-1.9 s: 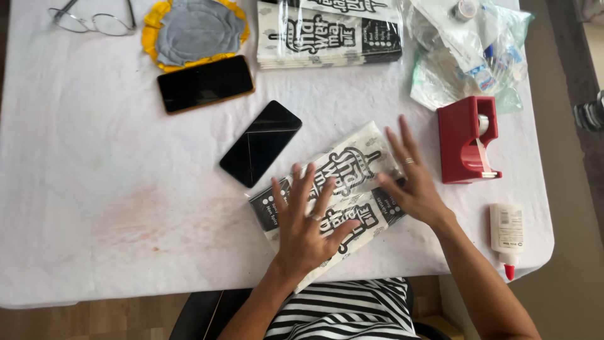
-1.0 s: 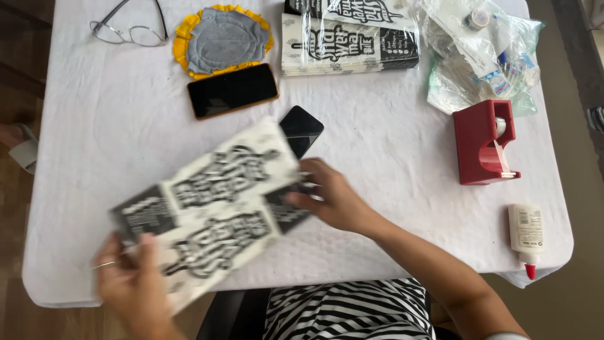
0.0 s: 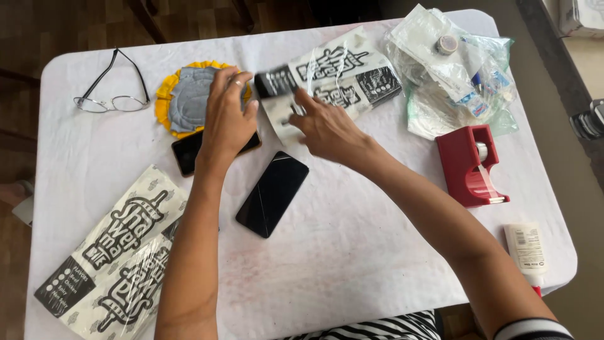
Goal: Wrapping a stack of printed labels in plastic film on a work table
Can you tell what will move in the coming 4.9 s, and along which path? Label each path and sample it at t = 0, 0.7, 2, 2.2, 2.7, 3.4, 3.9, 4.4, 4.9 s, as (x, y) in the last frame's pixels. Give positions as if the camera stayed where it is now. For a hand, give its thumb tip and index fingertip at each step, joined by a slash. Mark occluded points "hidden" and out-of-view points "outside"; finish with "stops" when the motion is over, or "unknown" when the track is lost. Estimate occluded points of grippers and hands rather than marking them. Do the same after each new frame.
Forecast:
stack of printed shawarma labels in loose plastic film: (328, 87) (373, 128) (384, 182) (421, 210) (446, 263) (423, 264) (423, 265) (432, 263) (432, 240)
left hand: (257, 109)/(255, 77) (350, 192)/(358, 160) (370, 234)/(366, 213) (388, 230)/(380, 193) (416, 314)/(444, 205) (417, 295)/(410, 226) (440, 308)/(428, 190) (432, 273)/(454, 210) (453, 269)/(450, 203)
right hand: (303, 143)/(294, 124) (411, 185)/(420, 167) (425, 246)/(429, 221) (494, 235)/(500, 210) (500, 324)/(527, 224) (426, 281)/(472, 239) (428, 300)/(457, 234) (451, 267)/(480, 233) (493, 263)/(505, 257)

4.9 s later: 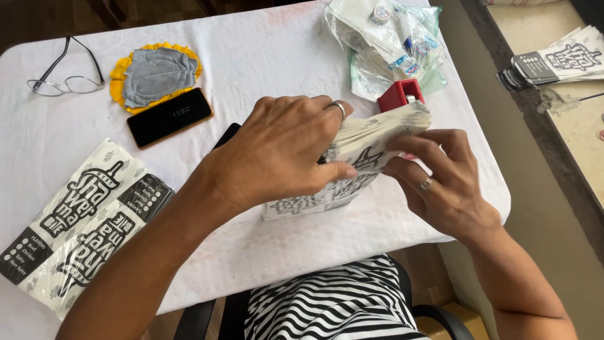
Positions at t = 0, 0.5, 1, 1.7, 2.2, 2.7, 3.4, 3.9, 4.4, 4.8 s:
stack of printed shawarma labels in loose plastic film: (340, 159) (361, 171) (361, 175) (356, 178) (364, 153) (326, 146) (367, 113) (328, 130) (314, 189) (311, 186)
left hand: (353, 176)/(345, 120) (378, 185)/(376, 113) (368, 204)/(379, 107) (360, 189)/(385, 114) (337, 169)/(371, 103) (372, 116)/(312, 129) (379, 125)/(364, 59) (321, 87)/(298, 96) (283, 155)/(274, 168) (265, 150)/(266, 165)
right hand: (384, 167)/(391, 159) (435, 168)/(445, 158) (392, 214)/(424, 130) (404, 173)/(404, 148) (408, 163)/(414, 160) (353, 186)/(372, 144) (389, 125)/(428, 58) (363, 159)/(421, 72) (350, 216)/(345, 145) (347, 216)/(339, 161)

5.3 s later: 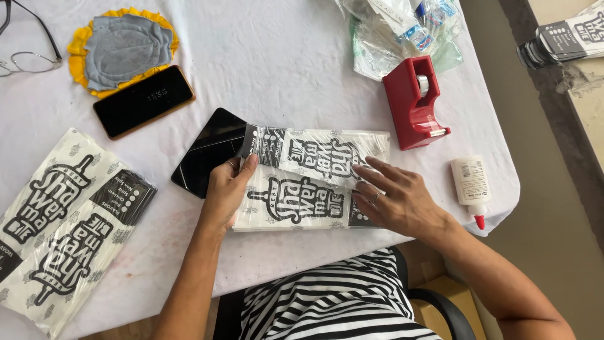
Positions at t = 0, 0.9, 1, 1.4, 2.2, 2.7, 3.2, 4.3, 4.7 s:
stack of printed shawarma labels in loose plastic film: (310, 178) (315, 174) (315, 172) (317, 170) (317, 164) (314, 199) (317, 196) (323, 209) (335, 214)
left hand: (257, 149)/(255, 169) (265, 150)/(260, 168) (271, 153)/(263, 169) (271, 158)/(261, 175) (270, 161)/(261, 177) (271, 202)/(232, 181) (280, 190)/(260, 150) (276, 200)/(243, 197) (296, 223)/(261, 192)
right hand: (353, 193)/(357, 188) (360, 168)/(358, 163) (363, 163)/(360, 158) (350, 166)/(347, 160) (341, 154)/(338, 153) (346, 194)/(345, 175) (329, 192)/(339, 140) (325, 215)/(321, 145) (344, 200)/(349, 168)

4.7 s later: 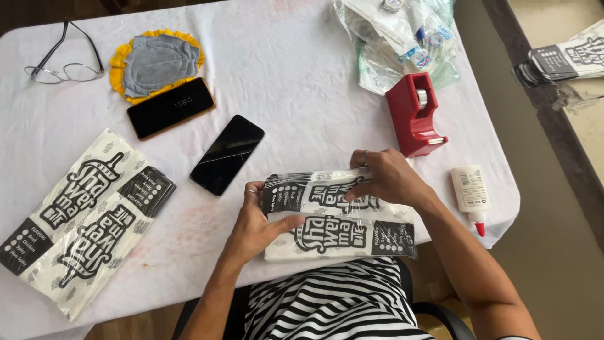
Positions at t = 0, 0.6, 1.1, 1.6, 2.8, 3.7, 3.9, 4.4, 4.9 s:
stack of printed shawarma labels in loose plastic film: (338, 213) (349, 181) (343, 183) (341, 178) (333, 170) (347, 174) (361, 158) (326, 193) (319, 191)
left hand: (301, 218)/(270, 190) (364, 176)/(409, 126) (359, 192)/(401, 106) (382, 196)/(358, 158) (363, 166)/(335, 128) (372, 169)/(375, 85) (324, 190)/(285, 133) (272, 157)/(269, 145) (320, 220)/(306, 188)
right hand: (347, 201)/(353, 172) (404, 233)/(420, 142) (357, 236)/(404, 141) (375, 205)/(384, 143) (398, 142)/(400, 121) (397, 170)/(402, 102) (424, 156)/(421, 98) (398, 190)/(404, 177) (386, 186)/(381, 177)

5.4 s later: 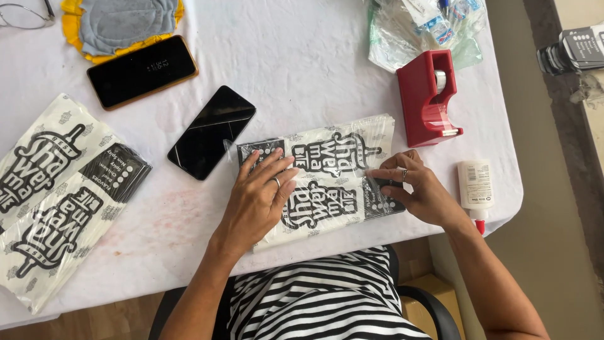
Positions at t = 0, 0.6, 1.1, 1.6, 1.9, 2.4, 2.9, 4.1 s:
left hand: (299, 186)/(298, 174) (296, 181)/(299, 170) (292, 175)/(298, 169) (293, 180)/(299, 168) (296, 178)/(299, 163) (296, 178)/(300, 159) (282, 172)/(295, 158) (348, 180)/(345, 144)
right hand: (381, 190)/(370, 175) (373, 189)/(367, 181) (372, 193)/(371, 193) (361, 199)/(359, 194) (358, 203)/(348, 201) (378, 204)/(377, 196) (384, 201)/(380, 191) (380, 212)/(406, 171)

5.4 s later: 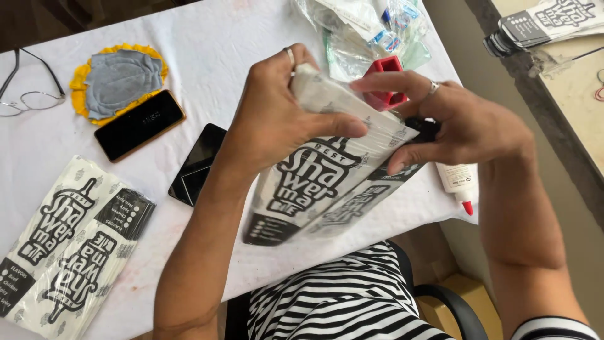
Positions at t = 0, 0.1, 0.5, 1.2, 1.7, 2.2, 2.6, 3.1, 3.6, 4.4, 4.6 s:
stack of printed shawarma labels in loose plastic film: (332, 161) (334, 162) (323, 173) (301, 194) (310, 201) (308, 197) (310, 194) (311, 194) (314, 192) (295, 205) (300, 204)
left hand: (366, 132)/(309, 92) (348, 139)/(297, 71) (375, 177)/(332, 10) (264, 180)/(248, 160) (269, 180)/(257, 179) (266, 185)/(255, 184) (270, 189)/(256, 187) (254, 173)/(255, 187) (254, 166)/(253, 192) (223, 172)/(238, 190) (229, 177)/(227, 185)
right hand: (392, 168)/(375, 127) (379, 175)/(356, 131) (347, 185)/(332, 96) (345, 222)/(355, 147) (345, 209)/(343, 165) (339, 196)/(336, 194) (343, 186)/(337, 184) (347, 188)/(339, 182) (355, 181)/(345, 160) (366, 161)/(361, 159) (364, 161)/(360, 159)

